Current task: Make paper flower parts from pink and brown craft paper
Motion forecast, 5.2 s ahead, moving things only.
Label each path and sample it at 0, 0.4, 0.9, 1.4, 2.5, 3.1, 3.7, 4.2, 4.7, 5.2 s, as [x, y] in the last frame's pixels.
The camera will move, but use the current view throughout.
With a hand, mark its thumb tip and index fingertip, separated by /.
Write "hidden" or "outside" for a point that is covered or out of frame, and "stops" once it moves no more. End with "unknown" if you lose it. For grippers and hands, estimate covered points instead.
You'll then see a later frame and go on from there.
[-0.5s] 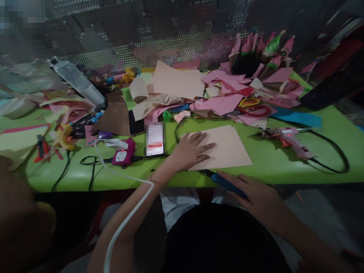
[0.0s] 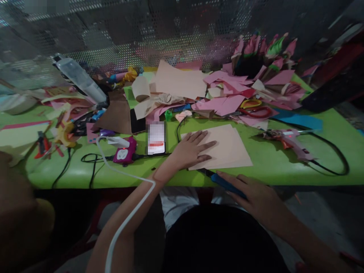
blue utility knife: [225, 184] [226, 184] [226, 185] [222, 186] [240, 94] [248, 94] stops
peach paper sheet: [218, 147] [218, 147] [218, 147] [218, 147] [202, 153] [196, 94] [202, 83] stops
peach paper sheet: hidden hidden hidden [240, 146] [240, 146] [240, 146] [240, 146] [229, 157] [229, 163] [226, 151]
left hand: [211, 158]/[216, 142] [212, 160]/[216, 142] [208, 162]/[214, 149] [208, 162]/[215, 149] [198, 139]/[198, 133] [180, 89]/[178, 84] [212, 115]/[212, 97] [210, 182]/[221, 164] [205, 181]/[219, 173] [207, 171]/[212, 170]
right hand: [229, 190]/[219, 173] [229, 190]/[218, 174] [230, 192]/[218, 175] [225, 193]/[213, 175] [244, 95]/[240, 88] [228, 135]/[221, 122] [242, 121]/[232, 110] [245, 188]/[233, 173] [248, 180]/[235, 166] [250, 166]/[239, 163]

